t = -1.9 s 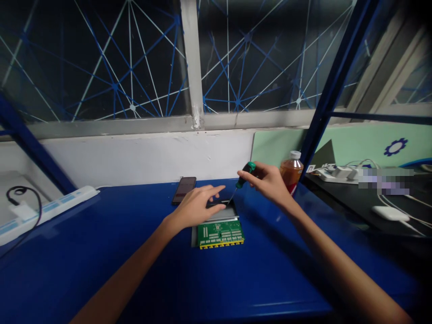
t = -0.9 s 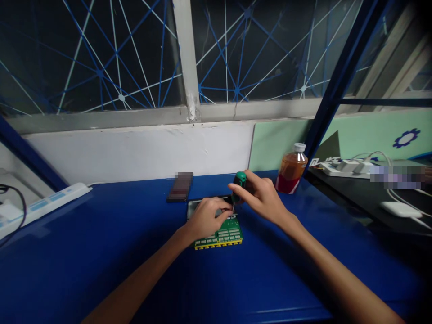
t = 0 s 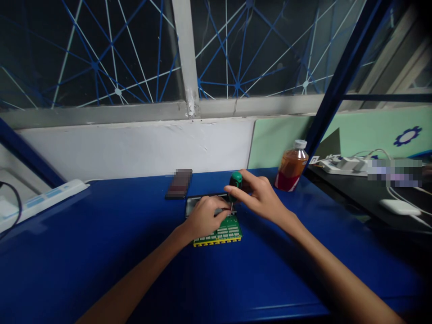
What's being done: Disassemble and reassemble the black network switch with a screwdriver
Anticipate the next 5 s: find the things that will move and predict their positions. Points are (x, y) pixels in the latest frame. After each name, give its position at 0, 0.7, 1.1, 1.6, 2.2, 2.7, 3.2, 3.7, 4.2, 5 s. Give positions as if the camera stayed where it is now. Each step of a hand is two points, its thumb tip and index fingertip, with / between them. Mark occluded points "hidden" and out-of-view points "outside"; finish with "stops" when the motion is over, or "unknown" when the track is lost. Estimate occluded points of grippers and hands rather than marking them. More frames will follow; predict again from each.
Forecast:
right hand: (228, 189)/(239, 191) (224, 197)/(230, 191) (223, 194)/(226, 183) (223, 195)/(224, 185) (222, 197)/(223, 188) (223, 197)/(224, 192) stops

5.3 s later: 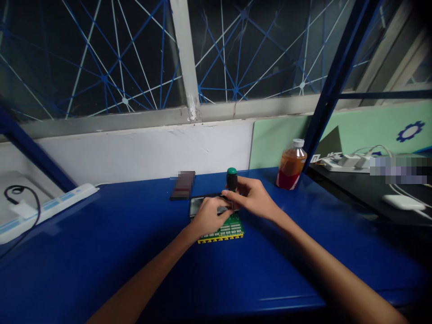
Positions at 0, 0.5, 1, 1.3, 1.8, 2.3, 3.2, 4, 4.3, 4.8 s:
green and black screwdriver: (232, 186) (234, 186) (237, 184) (248, 175) (268, 164) (227, 190) (220, 199) (216, 199) (215, 199) (221, 200)
left hand: (233, 210)/(240, 209) (229, 211)/(239, 208) (232, 215)/(238, 213) (233, 209)/(238, 208) (260, 209)/(261, 205) (222, 219)/(226, 216) (222, 227)/(224, 226) (222, 229)/(221, 226) (222, 228)/(222, 227) (222, 229)/(225, 227)
right hand: (225, 192)/(227, 192) (226, 190)/(228, 191) (228, 188)/(230, 190) (239, 175)/(242, 180) (262, 160)/(266, 170) (219, 195)/(224, 199) (212, 210)/(218, 210) (211, 215)/(217, 209) (212, 216)/(213, 205) (215, 215)/(214, 204)

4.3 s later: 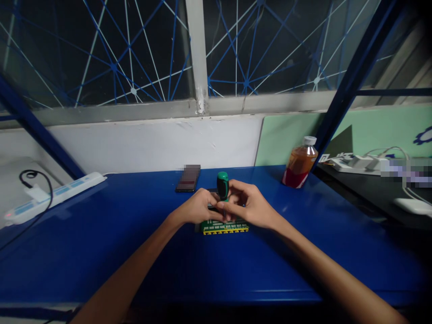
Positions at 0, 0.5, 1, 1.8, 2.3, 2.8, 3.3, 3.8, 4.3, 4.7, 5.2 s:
right hand: (220, 208)/(220, 197) (222, 207)/(221, 197) (221, 209)/(221, 197) (221, 209)/(220, 197) (220, 208)/(220, 200) (220, 207)/(220, 201) (221, 208)/(217, 199) (222, 203)/(224, 198) (221, 207)/(224, 199) (223, 206)/(227, 196) (224, 204)/(230, 197)

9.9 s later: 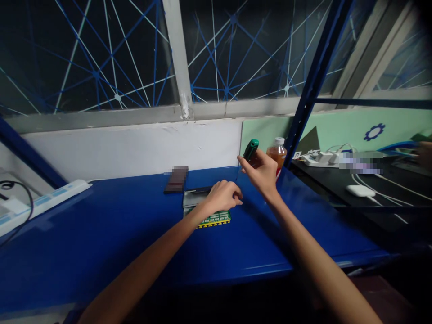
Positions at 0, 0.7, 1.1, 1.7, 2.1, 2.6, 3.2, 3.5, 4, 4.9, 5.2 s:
green and black screwdriver: (246, 157) (193, 176) (189, 183) stops
left hand: (243, 204)/(242, 200) (194, 204)/(195, 201) (193, 206)/(193, 207) (193, 207)/(195, 205) (194, 207)/(193, 206) (195, 206)/(188, 206) (195, 207)/(193, 206) (194, 207)/(193, 207) stops
right hand: (241, 158)/(246, 161) (188, 181)/(198, 183) (183, 189)/(195, 190) (184, 191)/(194, 190) (184, 193)/(191, 186) (185, 192)/(191, 189) stops

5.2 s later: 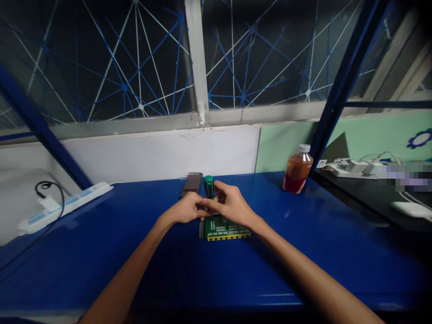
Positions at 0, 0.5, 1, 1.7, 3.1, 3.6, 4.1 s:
green and black screwdriver: (209, 193) (209, 193) (209, 194) (211, 194) (211, 194) (215, 189) (218, 185)
right hand: (204, 201)/(212, 199) (205, 200)/(212, 200) (204, 201)/(211, 199) (204, 201)/(213, 201) (204, 201)/(214, 202) (209, 192)/(216, 195) (212, 187)/(218, 190)

